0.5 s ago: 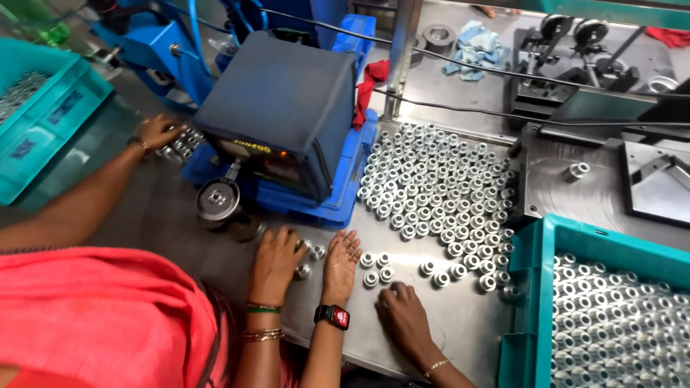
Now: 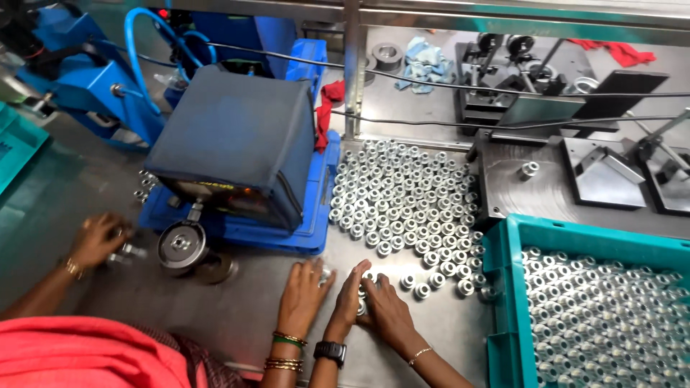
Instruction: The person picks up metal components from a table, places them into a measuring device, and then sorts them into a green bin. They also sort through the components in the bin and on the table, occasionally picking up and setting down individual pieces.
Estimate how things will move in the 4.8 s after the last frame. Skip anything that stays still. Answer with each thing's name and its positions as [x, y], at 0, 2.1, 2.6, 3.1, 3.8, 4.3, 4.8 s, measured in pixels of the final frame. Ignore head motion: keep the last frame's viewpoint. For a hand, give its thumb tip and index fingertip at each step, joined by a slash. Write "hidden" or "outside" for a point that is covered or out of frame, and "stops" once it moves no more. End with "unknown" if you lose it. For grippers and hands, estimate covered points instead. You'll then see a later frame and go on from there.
first handful of silver metal bushings: [365, 293] outside outside outside hidden hidden hidden
second handful of silver metal bushings: hidden hidden hidden hidden [374, 306] outside outside
small cluster of silver metal bushings: hidden hidden hidden hidden [334, 288] [354, 289] [372, 270]
right hand: [359, 317]/[368, 274] outside outside outside [371, 343]/[368, 311] outside outside

